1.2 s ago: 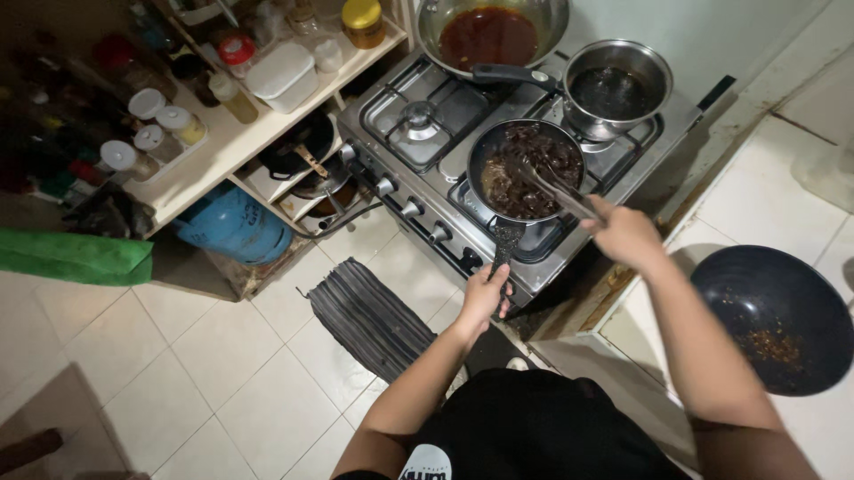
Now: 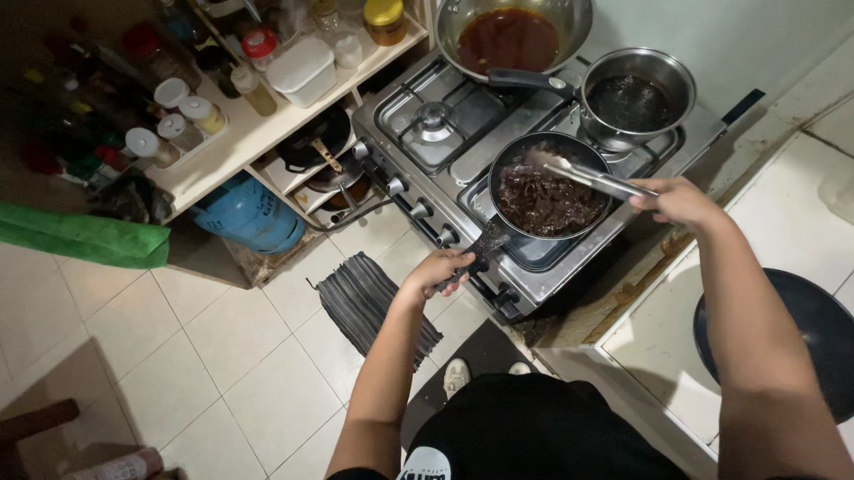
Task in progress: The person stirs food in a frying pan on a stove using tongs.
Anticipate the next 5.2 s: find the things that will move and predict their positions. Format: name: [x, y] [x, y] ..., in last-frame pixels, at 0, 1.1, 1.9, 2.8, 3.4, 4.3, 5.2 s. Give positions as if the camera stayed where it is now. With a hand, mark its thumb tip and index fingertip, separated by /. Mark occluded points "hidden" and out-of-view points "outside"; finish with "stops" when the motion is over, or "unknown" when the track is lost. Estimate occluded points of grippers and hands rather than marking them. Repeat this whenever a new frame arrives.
metal tongs: [594, 179] [633, 172] [573, 210] [576, 194] [597, 200] [606, 205] [606, 217]
left hand: [474, 255]/[477, 261] [491, 256]/[495, 258] [494, 257]/[497, 266] [495, 259]/[496, 271] [499, 262]/[500, 275] [506, 272]/[509, 281] [497, 270]/[499, 279]
right hand: [625, 198]/[621, 181] [722, 183]/[684, 165] [621, 261]/[608, 221] [594, 228]/[606, 206] [617, 235]/[631, 209] [635, 233]/[647, 220] [647, 233]/[644, 256]

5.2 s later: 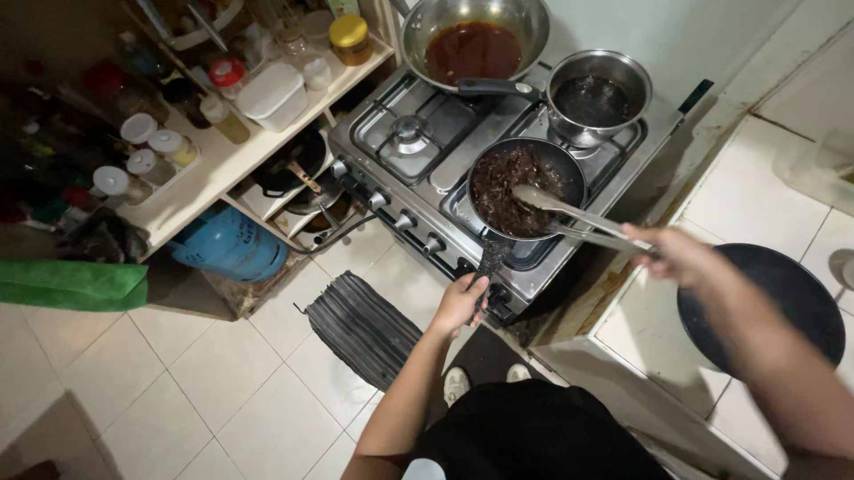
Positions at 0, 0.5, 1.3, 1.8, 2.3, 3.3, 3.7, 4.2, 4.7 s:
metal tongs: [582, 219] [539, 203] [583, 204] [556, 201] [564, 195] [544, 171] [573, 157] [545, 161] [547, 223]
left hand: [485, 280]/[488, 288] [482, 280]/[486, 287] [478, 277]/[481, 287] [471, 276]/[475, 277] [457, 269]/[457, 267] [455, 277]/[445, 267] [456, 275]/[447, 264] [459, 279]/[450, 268] [462, 279]/[452, 270]
right hand: [622, 229]/[623, 252] [563, 226]/[568, 236] [603, 227]/[617, 218] [585, 225]/[599, 211] [590, 218]/[599, 201] [585, 181]/[575, 176] [616, 179]/[618, 165] [589, 174]/[572, 162] [577, 236]/[582, 215]

